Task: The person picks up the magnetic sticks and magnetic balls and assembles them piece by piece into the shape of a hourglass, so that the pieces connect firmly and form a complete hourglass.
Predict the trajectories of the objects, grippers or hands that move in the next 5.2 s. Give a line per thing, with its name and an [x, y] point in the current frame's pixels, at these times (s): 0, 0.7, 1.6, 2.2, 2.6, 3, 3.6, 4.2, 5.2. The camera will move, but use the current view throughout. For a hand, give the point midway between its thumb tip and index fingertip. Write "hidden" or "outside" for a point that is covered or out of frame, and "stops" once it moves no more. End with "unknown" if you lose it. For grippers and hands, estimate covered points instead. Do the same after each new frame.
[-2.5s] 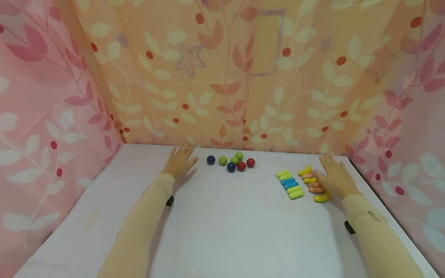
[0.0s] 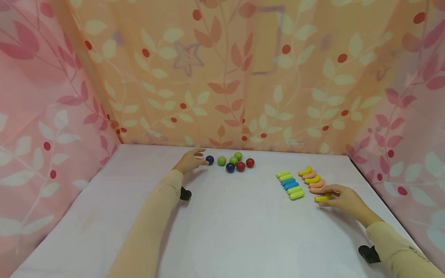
dark blue magnetic ball: [210, 160] [210, 160] [210, 166] [211, 173] [215, 176] [222, 179] [228, 183] stops
yellow curved magnetic stick: [323, 198] [321, 201] [298, 199] [273, 194] [262, 190] [253, 188] [246, 186] [242, 187] [239, 181]
left hand: [205, 156] [208, 159] [210, 165] [210, 173] [213, 175] [220, 178] [227, 181] stops
right hand: [319, 198] [318, 204] [299, 202] [271, 194] [260, 189] [251, 186] [245, 184] [241, 185] [246, 185]

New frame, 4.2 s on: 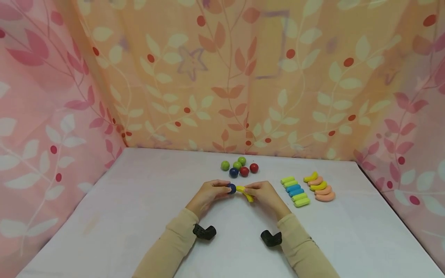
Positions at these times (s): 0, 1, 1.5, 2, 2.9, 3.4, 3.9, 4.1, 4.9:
dark blue magnetic ball: [232, 188] [231, 188] [231, 197] [229, 202] stops
yellow curved magnetic stick: [245, 192] [243, 186] [242, 189] [240, 192] [235, 191] stops
red magnetic ball: [254, 168] [254, 168] [254, 168] [254, 168] [254, 168] [254, 168] [254, 168] [257, 170] [250, 184]
right hand: [244, 190] [249, 190] [250, 191] [247, 191] [256, 178] [257, 166] [253, 167] [255, 170] [248, 186]

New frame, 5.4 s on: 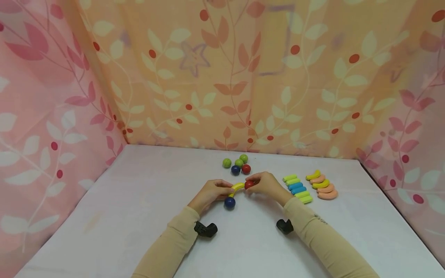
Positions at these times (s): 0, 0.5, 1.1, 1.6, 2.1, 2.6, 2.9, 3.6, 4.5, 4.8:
yellow curved magnetic stick: [314, 175] [314, 175] [314, 175] [314, 175] [314, 175] [309, 176] [308, 175] [276, 177] [259, 182] [257, 182]
right hand: [246, 186] [247, 185] [272, 169] [305, 168] [313, 172] [308, 173] [306, 175] [272, 175] [257, 180] [257, 182]

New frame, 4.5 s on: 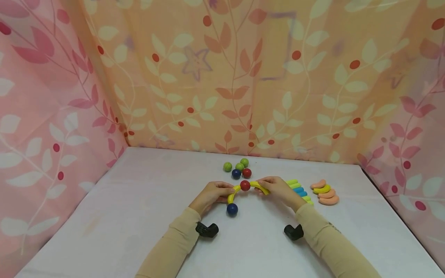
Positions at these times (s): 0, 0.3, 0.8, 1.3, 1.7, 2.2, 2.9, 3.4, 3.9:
dark blue magnetic ball: [232, 209] [236, 212] [239, 217] [238, 219] [244, 224] [244, 228] [245, 226] [248, 224] [251, 225]
yellow curved magnetic stick: [233, 194] [233, 198] [232, 204] [229, 207] [232, 214] [230, 218] [231, 218] [233, 217] [235, 218]
red magnetic ball: [245, 185] [244, 187] [239, 191] [236, 194] [233, 199] stops
yellow curved magnetic stick: [260, 186] [258, 186] [252, 186] [246, 186] [242, 189] [238, 190] stops
red magnetic ball: [247, 173] [247, 173] [247, 173] [247, 173] [247, 173] [247, 173] [246, 173] [252, 180] [255, 186]
right hand: [257, 184] [257, 186] [252, 186] [248, 186] [247, 188] [250, 178] [247, 172] [251, 180] [252, 187]

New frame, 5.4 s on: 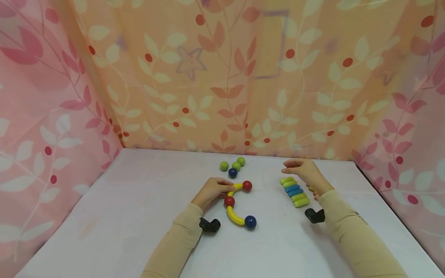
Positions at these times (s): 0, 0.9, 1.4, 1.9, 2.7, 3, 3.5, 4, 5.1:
yellow curved magnetic stick: [234, 217] [234, 218] [234, 217] [234, 217] [233, 217] [233, 217] [233, 217] [236, 220] [237, 226]
red magnetic ball: [229, 202] [229, 202] [229, 202] [229, 202] [229, 201] [228, 201] [228, 201] [228, 205] [225, 213]
yellow curved magnetic stick: [235, 188] [235, 189] [235, 188] [234, 188] [234, 187] [234, 187] [234, 187] [229, 191] [223, 199]
red magnetic ball: [247, 186] [247, 187] [247, 187] [247, 186] [246, 184] [246, 183] [246, 184] [240, 186] [233, 190]
peach curved magnetic stick: [314, 182] [314, 182] [311, 180] [311, 179] [285, 175] [269, 186] [261, 186] [254, 185] [247, 187]
left hand: [234, 188] [234, 188] [234, 188] [234, 189] [233, 187] [233, 186] [233, 187] [227, 192] [227, 193]
right hand: [282, 167] [315, 176] [312, 176] [313, 177] [287, 173] [271, 185] [262, 185] [259, 185] [251, 220]

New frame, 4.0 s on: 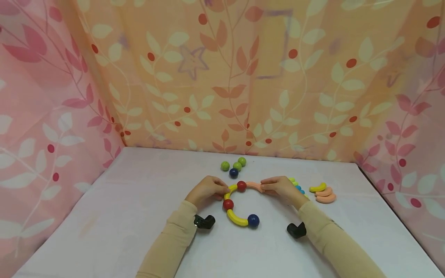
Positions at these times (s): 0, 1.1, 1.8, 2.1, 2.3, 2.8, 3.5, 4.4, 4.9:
dark blue magnetic ball: [254, 221] [254, 222] [260, 210] [261, 210] [260, 209] [259, 209] [252, 192] [252, 192] [256, 192]
yellow curved magnetic stick: [236, 220] [237, 226] [248, 222] [248, 221] [249, 221] [250, 222] [257, 207] stops
red magnetic ball: [228, 205] [226, 213] [233, 215] [233, 215] [233, 217] [234, 220] [247, 217] [246, 217] [241, 213]
yellow curved magnetic stick: [230, 191] [224, 199] [222, 204] [222, 203] [222, 206] [221, 210] [231, 212] [230, 211] [229, 203]
red magnetic ball: [241, 186] [234, 190] [226, 191] [227, 191] [225, 192] [223, 196] [226, 197] [227, 195] [231, 190]
peach curved magnetic stick: [255, 185] [248, 187] [236, 183] [236, 182] [234, 183] [232, 186] [237, 187] [239, 188] [244, 185]
right hand: [260, 185] [251, 220] [255, 182] [245, 168] [251, 176] [258, 209] [252, 193] stops

